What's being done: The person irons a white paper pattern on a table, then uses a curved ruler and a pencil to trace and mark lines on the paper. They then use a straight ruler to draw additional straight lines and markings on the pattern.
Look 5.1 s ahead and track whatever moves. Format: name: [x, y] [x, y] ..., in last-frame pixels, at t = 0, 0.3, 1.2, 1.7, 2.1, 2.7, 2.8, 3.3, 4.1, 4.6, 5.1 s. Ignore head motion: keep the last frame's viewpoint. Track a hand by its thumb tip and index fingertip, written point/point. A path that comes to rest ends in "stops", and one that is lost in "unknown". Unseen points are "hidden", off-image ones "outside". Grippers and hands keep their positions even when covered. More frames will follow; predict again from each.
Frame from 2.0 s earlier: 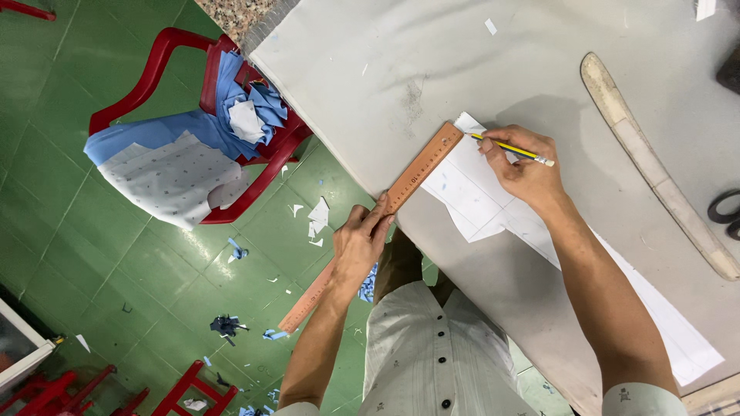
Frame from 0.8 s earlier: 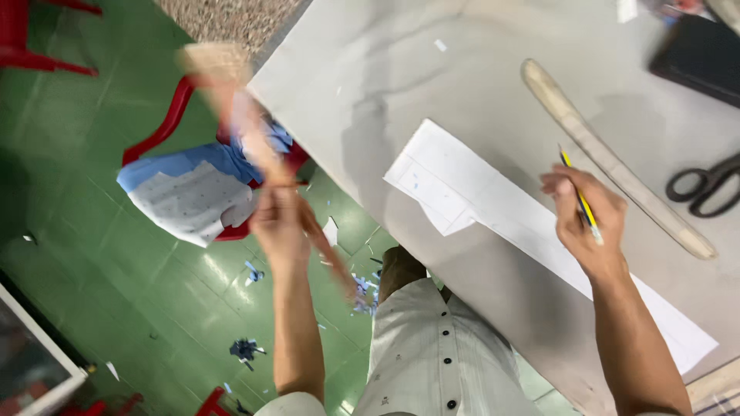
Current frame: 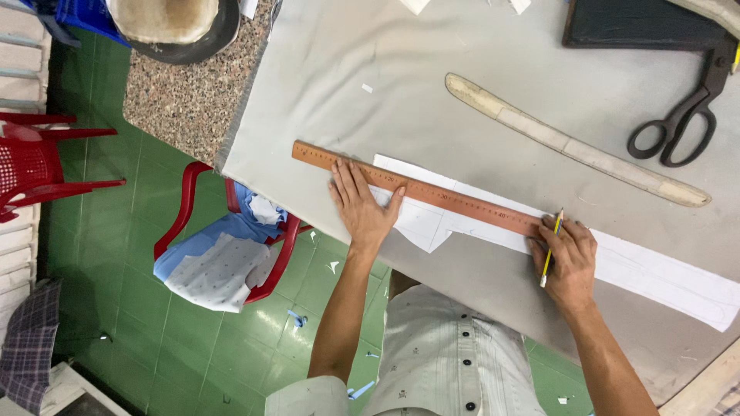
straight orange-brown ruler: [425, 192] [426, 191] [427, 192] [423, 189] [420, 188] [423, 191] [424, 192] [384, 213] [314, 313] [396, 292] [401, 288]
yellow and black pencil: [552, 247] [553, 246] [554, 249] [553, 248] [450, 182] [459, 191] [527, 220] [522, 258] [538, 220] [520, 213] [507, 208]
left hand: [406, 188]/[352, 162] [407, 187]/[352, 161] [406, 187]/[353, 160] [408, 187]/[354, 160] [406, 188]/[351, 159] [407, 188]/[354, 157] [405, 187]/[354, 158] [359, 198]/[298, 187] [323, 314]/[337, 317] [413, 268]/[404, 252] [417, 268]/[408, 249]
right hand: [531, 239]/[539, 226] [533, 236]/[541, 226] [532, 239]/[540, 231] [535, 240]/[542, 228] [431, 181]/[429, 177] [443, 195]/[442, 191] [508, 219]/[505, 220] [504, 266]/[505, 248] [507, 217]/[510, 213] [494, 207]/[492, 205] [474, 205]/[477, 203]

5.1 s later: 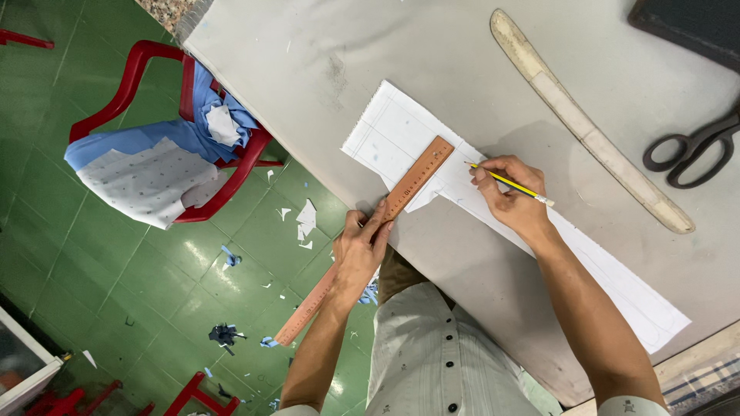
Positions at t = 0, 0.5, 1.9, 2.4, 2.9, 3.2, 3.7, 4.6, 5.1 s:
straight orange-brown ruler: [365, 242] [366, 242] [367, 243] [367, 244] [367, 243] [368, 244] [302, 208] [307, 195] [305, 193]
yellow and black pencil: [510, 183] [485, 181] [480, 178] [485, 179] [483, 178] [480, 185] [472, 158] [422, 129] [420, 131]
left hand: [389, 225]/[385, 202] [391, 226]/[387, 203] [394, 229]/[388, 204] [394, 229]/[387, 205] [394, 229]/[387, 204] [394, 229]/[388, 204] [326, 189]/[318, 169] [329, 180]/[325, 157] [328, 179]/[324, 157]
right hand: [476, 170]/[479, 168] [460, 173]/[463, 172] [458, 174]/[460, 172] [461, 172]/[464, 171] [459, 172]/[462, 169] [457, 179]/[459, 178] [442, 145]/[448, 149] [398, 123]/[400, 121] [398, 124]/[401, 123]

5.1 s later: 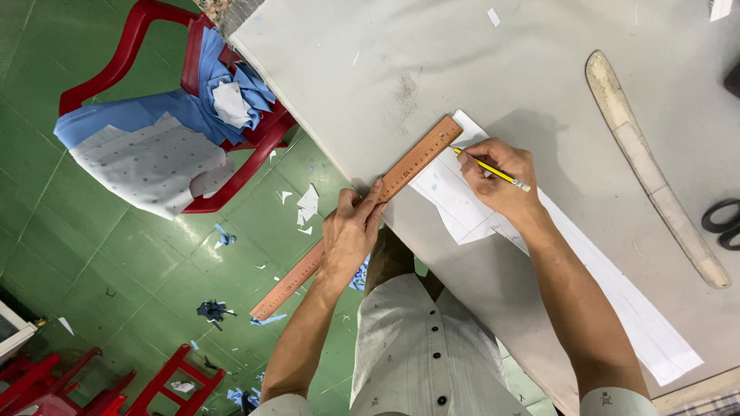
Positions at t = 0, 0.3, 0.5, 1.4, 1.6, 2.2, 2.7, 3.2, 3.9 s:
yellow and black pencil: [489, 168] [489, 168] [488, 167] [489, 170] [489, 167] [488, 167] [501, 179] [565, 249] [560, 241]
right hand: [465, 156]/[468, 156] [463, 157]/[467, 158] [462, 157]/[466, 156] [465, 161]/[465, 159] [465, 156]/[467, 154] [462, 156]/[467, 154] [476, 165]/[479, 166] [547, 235]/[565, 229] [536, 230]/[552, 219]

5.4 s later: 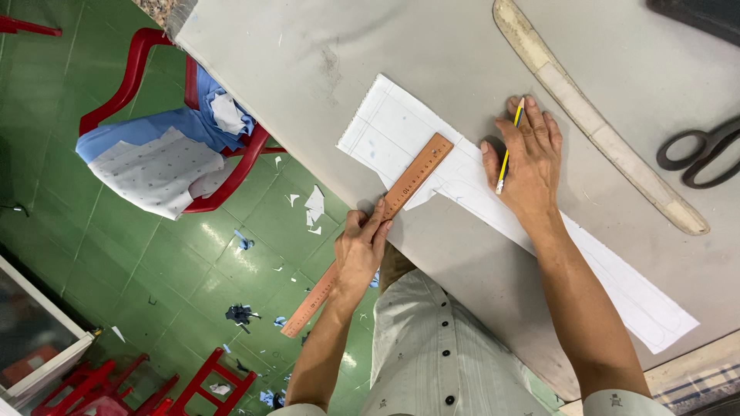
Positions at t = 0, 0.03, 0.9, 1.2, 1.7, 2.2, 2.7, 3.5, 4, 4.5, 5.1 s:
straight orange-brown ruler: [368, 236] [368, 235] [299, 197] [302, 185] [303, 185] [303, 185] [306, 186] [283, 216] [286, 211] stops
yellow and black pencil: [510, 146] [510, 145] [512, 141] [473, 158] [409, 123] [407, 123] [408, 126] [421, 166] [388, 150] stops
left hand: [387, 223]/[383, 201] [387, 223]/[383, 201] [323, 184]/[312, 159] [322, 176]/[314, 152] [323, 174]/[319, 151] [325, 175]/[320, 153] [326, 175]/[321, 153] [305, 200]/[299, 180] stops
right hand: [482, 142]/[497, 124] [482, 143]/[497, 125] [503, 132]/[512, 101] [451, 134]/[453, 133] [385, 114]/[387, 112] [385, 115]/[386, 113] [387, 114]/[386, 114] [397, 156]/[400, 158] [365, 144]/[368, 143] stops

